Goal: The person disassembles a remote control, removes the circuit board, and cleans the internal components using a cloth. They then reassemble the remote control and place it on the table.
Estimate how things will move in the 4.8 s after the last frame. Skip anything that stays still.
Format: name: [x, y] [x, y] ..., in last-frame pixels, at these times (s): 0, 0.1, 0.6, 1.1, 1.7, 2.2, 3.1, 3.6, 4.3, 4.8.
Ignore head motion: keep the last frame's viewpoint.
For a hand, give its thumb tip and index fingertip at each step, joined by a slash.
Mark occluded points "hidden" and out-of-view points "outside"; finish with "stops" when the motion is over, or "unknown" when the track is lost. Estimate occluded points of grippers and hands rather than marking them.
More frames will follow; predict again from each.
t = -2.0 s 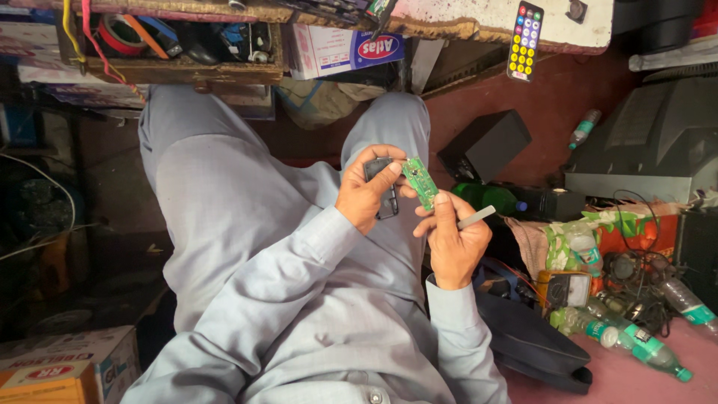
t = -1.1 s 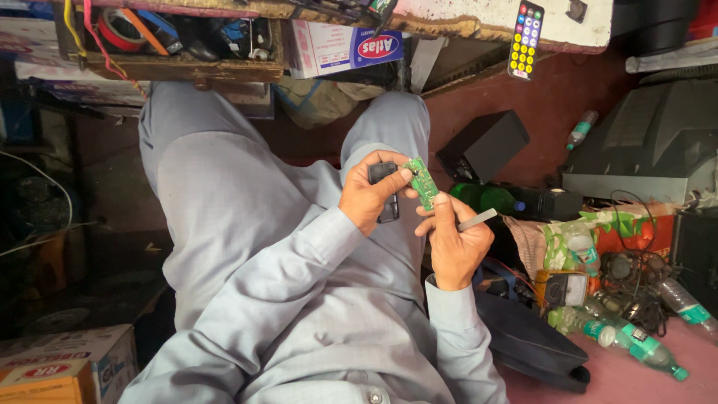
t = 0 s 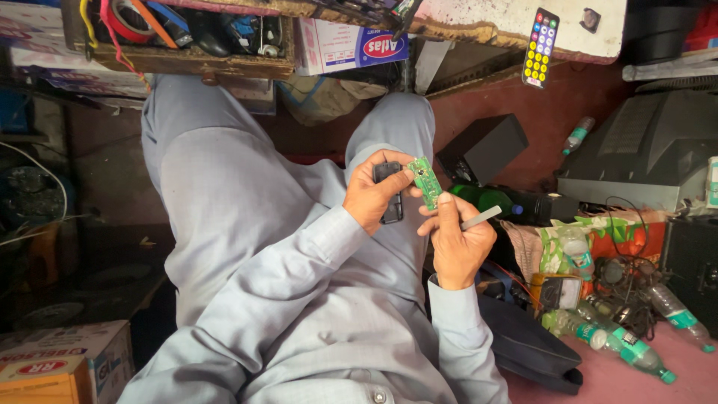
small green and brown circuit board: [426, 183] [427, 183] [423, 185] [422, 185] [422, 185] [422, 184] [421, 190] [418, 184] [411, 181] [412, 178]
black remote control casing: [389, 192] [390, 192] [388, 194] [389, 194] [389, 195] [389, 196] [391, 199] [386, 203] [383, 204] [386, 209]
metal tweezers: [478, 219] [478, 219] [472, 222] [472, 223] [472, 222] [474, 220] [460, 185] [473, 184] [447, 226] [427, 221]
left hand: [408, 171]/[412, 164] [408, 171]/[412, 164] [409, 169]/[410, 167] [401, 170]/[409, 167] [405, 168]/[408, 168] [408, 172]/[410, 169] [416, 185]/[417, 188] [410, 179]/[413, 184] [407, 174]/[413, 176] [401, 176]/[418, 163]
right hand: [445, 198]/[436, 195] [444, 197]/[436, 196] [440, 199]/[433, 194] [440, 199]/[431, 195] [439, 199]/[431, 195] [443, 199]/[430, 196] [431, 196]/[426, 200] [449, 190]/[438, 189] [424, 208]/[430, 201] [422, 216]/[433, 209]

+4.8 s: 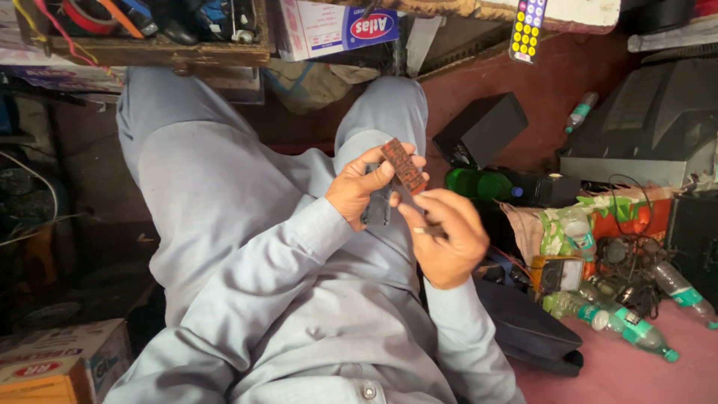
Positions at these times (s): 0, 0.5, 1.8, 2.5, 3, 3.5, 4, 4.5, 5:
small green and brown circuit board: [403, 165] [398, 181] [397, 168] [386, 175] [363, 180] [396, 196] [421, 227] [452, 261] [460, 224]
black remote control casing: [377, 198] [373, 207] [393, 202] [375, 199] [352, 208] [386, 220] [412, 242] [441, 260] [448, 242]
metal tweezers: [417, 210] [497, 182] hidden hidden hidden hidden hidden hidden hidden
crumpled beige cloth: hidden hidden hidden hidden hidden hidden hidden [476, 349] [477, 268]
left hand: [391, 163]/[409, 148] [375, 172]/[410, 162] [394, 151]/[406, 151] [386, 160]/[392, 159] [366, 158]/[371, 158] [400, 179]/[401, 184] [426, 210]/[429, 211] [464, 248]/[462, 249] [468, 206]/[477, 207]
right hand: [413, 204]/[423, 197] [485, 176]/[474, 168] [543, 10]/[553, 3] [438, 217]/[435, 217] [468, 192]/[458, 192] [381, 269]/[382, 262] [439, 305]/[439, 301] [513, 364]/[508, 356] [504, 278]/[497, 271]

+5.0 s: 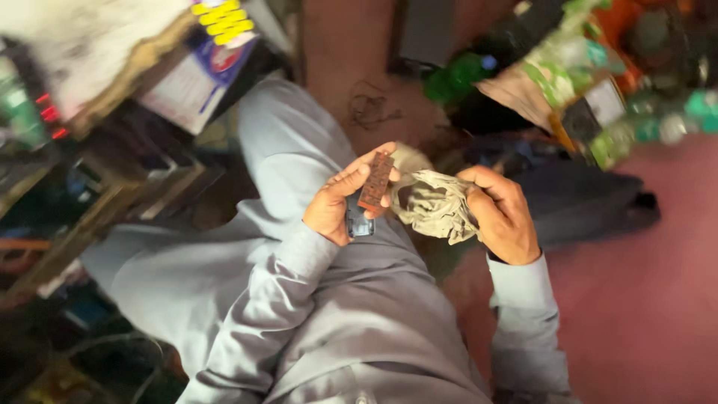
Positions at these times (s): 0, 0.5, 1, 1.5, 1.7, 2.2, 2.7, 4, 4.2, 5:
small green and brown circuit board: [376, 182] [248, 148] [279, 141] [318, 142] [324, 152] [287, 183] [323, 202] hidden hidden hidden
black remote control casing: [359, 218] [264, 200] [281, 202] outside outside [91, 48] stops
crumpled beige cloth: [434, 202] [372, 224] [323, 210] [338, 205] [339, 214] [324, 247] [368, 194] [449, 176] [426, 185] [364, 201]
left hand: [363, 166]/[389, 148] [211, 153]/[228, 98] [252, 142]/[263, 101] outside outside [231, 170]/[271, 109] [345, 219]/[340, 178] [403, 156]/[400, 166] [422, 157]/[422, 160] [463, 278]/[467, 271]
right hand: [467, 192]/[457, 190] [378, 197]/[383, 162] [301, 156]/[299, 169] [342, 156]/[341, 167] [345, 166]/[343, 179] [317, 197]/[307, 200] [412, 187]/[392, 185] [547, 112]/[536, 96] [473, 172]/[466, 140] [409, 209]/[401, 189]

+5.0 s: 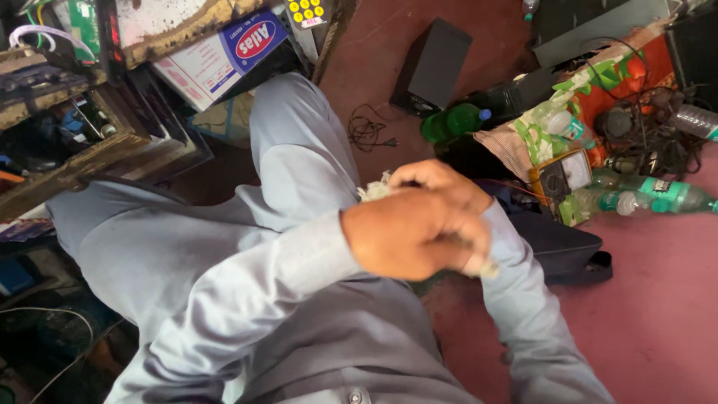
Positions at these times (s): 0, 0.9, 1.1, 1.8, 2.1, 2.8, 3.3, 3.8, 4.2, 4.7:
small green and brown circuit board: hidden [326, 177] [322, 176] [304, 167] [292, 163] [291, 156] [286, 165] [283, 168] [283, 177] [287, 182]
crumpled beige cloth: [384, 191] [364, 238] [327, 214] [333, 175] [328, 147] [294, 179] [294, 192] [306, 208] [303, 216] [306, 167]
left hand: [478, 272]/[482, 266] [310, 145]/[350, 129] [262, 142]/[347, 120] [258, 144]/[322, 91] [258, 144]/[303, 79] [221, 136]/[306, 82] [209, 148]/[293, 81] [201, 145]/[294, 84] [206, 149]/[300, 88] [204, 155]/[337, 110]
right hand: [422, 208]/[414, 190] [379, 231]/[371, 198] [332, 232]/[308, 204] [332, 209]/[314, 165] [321, 188]/[315, 126] [296, 212]/[272, 161] [297, 237]/[271, 190] [309, 231]/[269, 194] [312, 232]/[273, 202] [316, 204]/[280, 171]

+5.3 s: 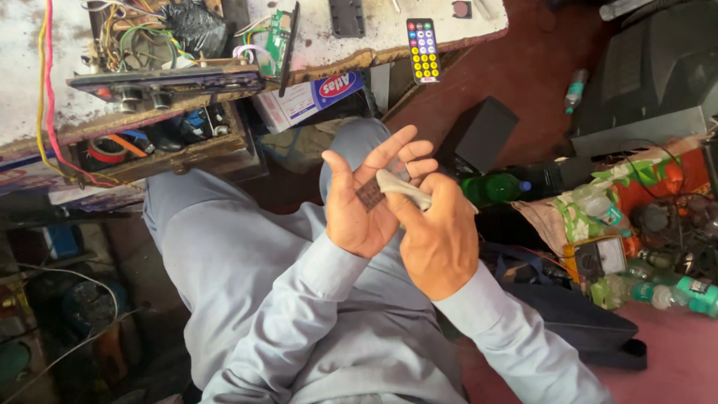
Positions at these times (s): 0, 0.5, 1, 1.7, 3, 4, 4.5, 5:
small green and brown circuit board: [380, 187] [381, 185] [392, 191] [427, 201] [328, 171] [340, 164] [345, 154] [346, 152]
crumpled beige cloth: [405, 191] [412, 195] [493, 255] hidden hidden hidden hidden hidden
small black coin battery holder: [462, 10] [462, 10] [462, 10] [462, 10] [462, 10] [477, 5] [469, 3] [413, 153]
left hand: [322, 153]/[410, 133] [325, 151]/[408, 128] [341, 148]/[421, 138] [415, 173]/[458, 153] [322, 174]/[337, 167] [338, 164]/[337, 148] [335, 154]/[342, 132] [339, 156]/[335, 127]
right hand: [404, 216]/[384, 182] [393, 215]/[381, 185] [548, 248]/[541, 224] [528, 263]/[536, 253] [430, 100]/[427, 98] [469, 19]/outside [474, 5]/outside [432, 145]/[426, 134]

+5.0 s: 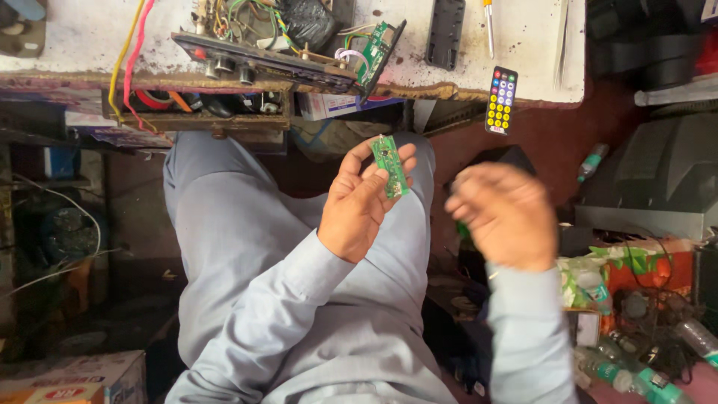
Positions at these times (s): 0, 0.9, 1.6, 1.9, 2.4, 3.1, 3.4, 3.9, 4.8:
small green and brown circuit board: [388, 167] [401, 183] [407, 183] [407, 186] [400, 190] [399, 194] [386, 197] [386, 196] [377, 195]
small black coin battery holder: [454, 189] [406, 210] [412, 215] [414, 215] [413, 212] [413, 218] [430, 221] [429, 228] [552, 59]
left hand: [382, 170]/[384, 139] [393, 190]/[403, 154] [402, 208]/[411, 160] [401, 211]/[412, 164] [392, 205]/[405, 173] [393, 209]/[405, 174] [390, 209]/[376, 157] [394, 212]/[396, 169] [374, 180]/[390, 158]
right hand: [475, 186]/[473, 174] [415, 209]/[418, 202] [420, 214]/[423, 206] [423, 214]/[426, 209] [424, 213]/[424, 207] [423, 217]/[423, 212] [437, 221]/[439, 215] [440, 226]/[441, 220] [557, 51]/[563, 47]

